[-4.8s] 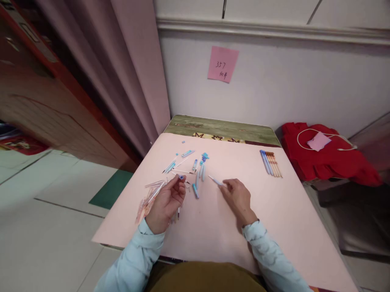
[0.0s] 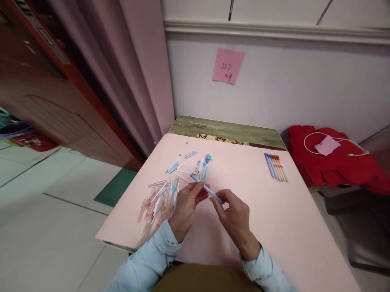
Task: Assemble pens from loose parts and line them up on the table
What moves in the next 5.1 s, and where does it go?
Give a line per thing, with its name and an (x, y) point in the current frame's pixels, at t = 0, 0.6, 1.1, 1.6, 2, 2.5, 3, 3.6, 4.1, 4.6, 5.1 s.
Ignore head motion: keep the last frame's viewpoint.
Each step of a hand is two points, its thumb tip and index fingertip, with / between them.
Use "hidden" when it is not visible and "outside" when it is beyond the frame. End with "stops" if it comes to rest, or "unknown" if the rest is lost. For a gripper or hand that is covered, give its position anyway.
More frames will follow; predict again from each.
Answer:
light blue pen barrel with refill: (214, 195) (213, 195) (210, 197) (211, 201) (211, 201) (210, 201) (213, 201) (211, 201) (209, 200) (223, 193) (221, 197)
blue pen upper section: (197, 179) (199, 179) (201, 183) (202, 185) (203, 186) (202, 189) (203, 185) (202, 185) (202, 185) (225, 176) (221, 179)
left hand: (204, 182)/(205, 184) (203, 182)/(206, 185) (208, 188)/(210, 191) (210, 191)/(211, 193) (211, 193)/(212, 198) (205, 186)/(205, 188) (210, 189)/(210, 191) (210, 192)/(210, 195) (210, 192)/(211, 198) (177, 179)/(175, 175) (144, 186)/(143, 185)
right hand: (213, 197)/(217, 196) (215, 197)/(215, 197) (213, 199)/(208, 209) (211, 205)/(211, 205) (213, 206)/(211, 212) (213, 211)/(213, 215) (213, 206)/(212, 205) (210, 206)/(209, 209) (209, 205)/(207, 214) (223, 192)/(219, 193) (223, 193)/(219, 189)

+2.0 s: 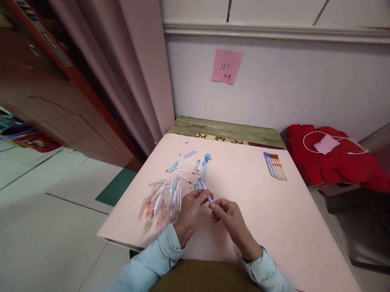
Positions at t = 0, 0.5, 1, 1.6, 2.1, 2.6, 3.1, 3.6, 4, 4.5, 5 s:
light blue pen barrel with refill: (210, 199) (209, 200) (212, 199) (210, 200) (207, 198) (222, 192) (220, 195) (223, 199) stops
blue pen upper section: (202, 184) (201, 187) (202, 183) (201, 184) (201, 183) (223, 175) (220, 178) (223, 180) stops
left hand: (210, 191)/(211, 196) (203, 184)/(204, 186) (208, 187)/(209, 190) (209, 190)/(208, 193) (209, 191)/(210, 196) (177, 178)/(175, 174) (145, 185)/(144, 184) (149, 176)/(148, 171) (160, 186)/(159, 188) (194, 187)/(194, 189) (202, 187)/(202, 185)
right hand: (211, 204)/(210, 210) (212, 209)/(212, 213) (212, 204)/(211, 203) (209, 204)/(208, 207) (208, 203)/(206, 212) (222, 190)/(218, 191) (222, 191)/(218, 188) (225, 192)/(221, 195) (224, 193)/(220, 196) (223, 192)/(221, 195) (225, 190)/(223, 193)

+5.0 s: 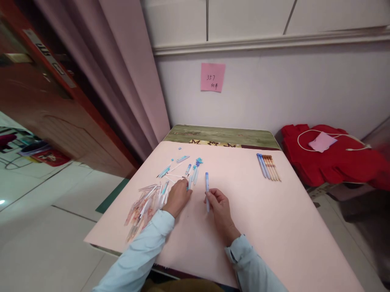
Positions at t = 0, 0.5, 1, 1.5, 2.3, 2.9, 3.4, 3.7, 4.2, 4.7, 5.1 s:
light blue pen barrel with refill: (208, 200) (208, 200) (210, 197) (209, 195) (208, 187) (217, 191) (214, 193) (215, 193) (215, 193) (216, 194) (211, 192)
small blue pen end cap: (197, 164) (197, 164) (197, 164) (197, 162) (203, 166) (195, 173) (193, 172) (194, 172) (196, 175) stops
left hand: (189, 190)/(189, 188) (184, 177)/(183, 180) (188, 165)/(190, 166) (197, 161)/(195, 162) (204, 165)/(201, 167) (193, 174)/(194, 172) (191, 173)/(193, 171) (192, 173)/(193, 172) stops
right hand: (207, 191)/(207, 195) (208, 192)/(204, 194) (209, 190)/(208, 193) (209, 188)/(207, 191) (208, 188)/(206, 190) (214, 193)/(213, 190) (211, 193)/(210, 190) (211, 194)/(210, 190) stops

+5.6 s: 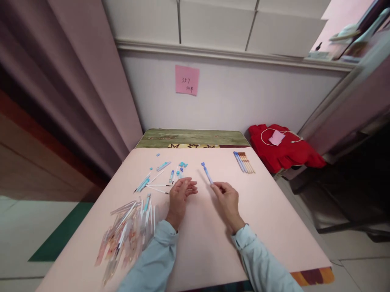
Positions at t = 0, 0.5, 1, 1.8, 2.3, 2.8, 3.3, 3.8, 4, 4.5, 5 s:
light blue pen barrel with refill: (211, 181) (237, 159) (236, 161) (239, 167) stops
blue pen upper section: (206, 170) (234, 153) (234, 156) stops
small blue pen end cap: (203, 164) (231, 149) (233, 152) stops
left hand: (188, 180)/(191, 179) (218, 207)/(219, 211) (218, 205)/(218, 210) (216, 204)/(217, 208) (216, 203)/(217, 206) (216, 204)/(218, 207) (219, 207)/(219, 211) (145, 193)/(145, 193) (117, 192)/(115, 195) (155, 171)/(155, 171) (165, 167)/(165, 167)
right hand: (214, 185)/(213, 185) (239, 163)/(240, 164) (238, 163)/(239, 164) (233, 152)/(232, 150) (233, 152)/(233, 152) (235, 150)/(234, 149) (201, 179)/(200, 179) (197, 184)/(195, 186) (196, 185)/(194, 187) (198, 183)/(196, 185) (198, 181)/(195, 184)

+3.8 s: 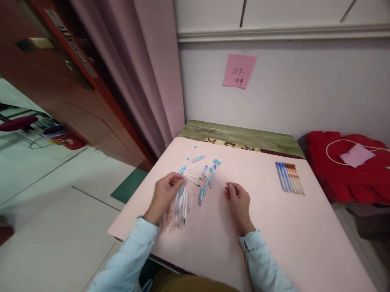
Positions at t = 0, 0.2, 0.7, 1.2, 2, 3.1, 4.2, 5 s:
translucent blue pen barrel: (200, 159) (200, 159) (200, 159) (202, 157) (221, 180) (229, 175) stops
left hand: (184, 181)/(184, 181) (163, 172)/(161, 173) (191, 161)/(192, 160) (200, 158)/(200, 158) (224, 183)/(222, 186) (198, 144)/(197, 144) (204, 171)/(204, 172) (211, 169)/(213, 168)

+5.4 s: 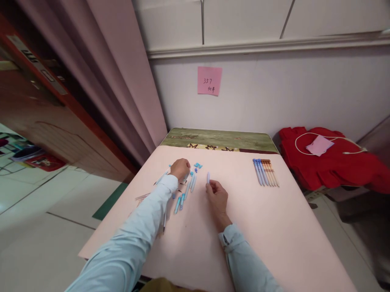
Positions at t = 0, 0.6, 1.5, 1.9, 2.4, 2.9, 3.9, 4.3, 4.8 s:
translucent blue pen barrel: (208, 179) (207, 178) (207, 179) (207, 179) (200, 184) (201, 185) (201, 185) (206, 183) (221, 183)
white ink refill: hidden hidden hidden hidden (185, 169) (188, 171) (196, 178) (203, 177) (217, 178)
left hand: (188, 171)/(190, 169) (191, 170)/(193, 170) (193, 170)/(191, 169) (193, 170)/(191, 168) (181, 161)/(180, 165) (183, 163)/(183, 166) (194, 174)/(193, 172) (180, 175)/(179, 168) (143, 186)/(144, 183)
right hand: (209, 185)/(208, 182) (209, 182)/(206, 180) (209, 182)/(208, 181) (209, 183)/(208, 181) (205, 188)/(203, 188) (205, 189)/(204, 188) (203, 190)/(202, 187) (210, 188)/(209, 186) (228, 188)/(226, 185)

